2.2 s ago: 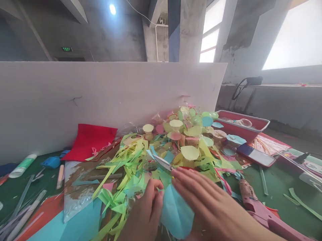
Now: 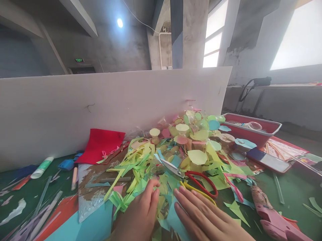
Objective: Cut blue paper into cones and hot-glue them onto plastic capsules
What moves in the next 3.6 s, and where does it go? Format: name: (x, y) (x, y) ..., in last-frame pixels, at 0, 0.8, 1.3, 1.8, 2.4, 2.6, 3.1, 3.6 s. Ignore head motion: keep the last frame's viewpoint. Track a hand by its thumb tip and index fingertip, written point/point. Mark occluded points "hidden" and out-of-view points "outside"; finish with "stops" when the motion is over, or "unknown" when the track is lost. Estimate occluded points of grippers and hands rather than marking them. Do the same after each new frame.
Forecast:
clear plastic capsule with blue end: (163, 203) (164, 202) (166, 215) (175, 223) (185, 233) (186, 224) (174, 196) (166, 193)
small blue paper piece: (176, 220) (177, 218) (180, 219) (181, 216) (195, 213) (198, 201) (197, 191) (184, 196)
left hand: (153, 189)/(160, 191) (157, 192)/(162, 200) (168, 204)/(172, 209) outside/(178, 229) outside/(187, 222) (181, 234)/(183, 215) (170, 204)/(167, 186) (169, 197)/(162, 181)
right hand: (190, 228)/(175, 211) (190, 226)/(174, 208) (191, 234)/(177, 207) outside/(183, 216) (208, 239)/(195, 220) (207, 229)/(197, 206) (212, 210)/(197, 184) unknown

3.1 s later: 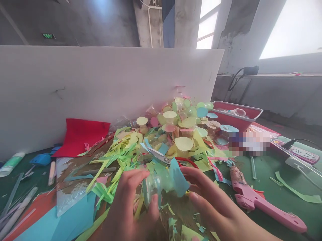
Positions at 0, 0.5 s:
clear plastic capsule with blue end: (155, 184) (147, 183)
small blue paper piece: (178, 177) (165, 184)
left hand: (150, 193)/(149, 176) (150, 186)/(142, 171)

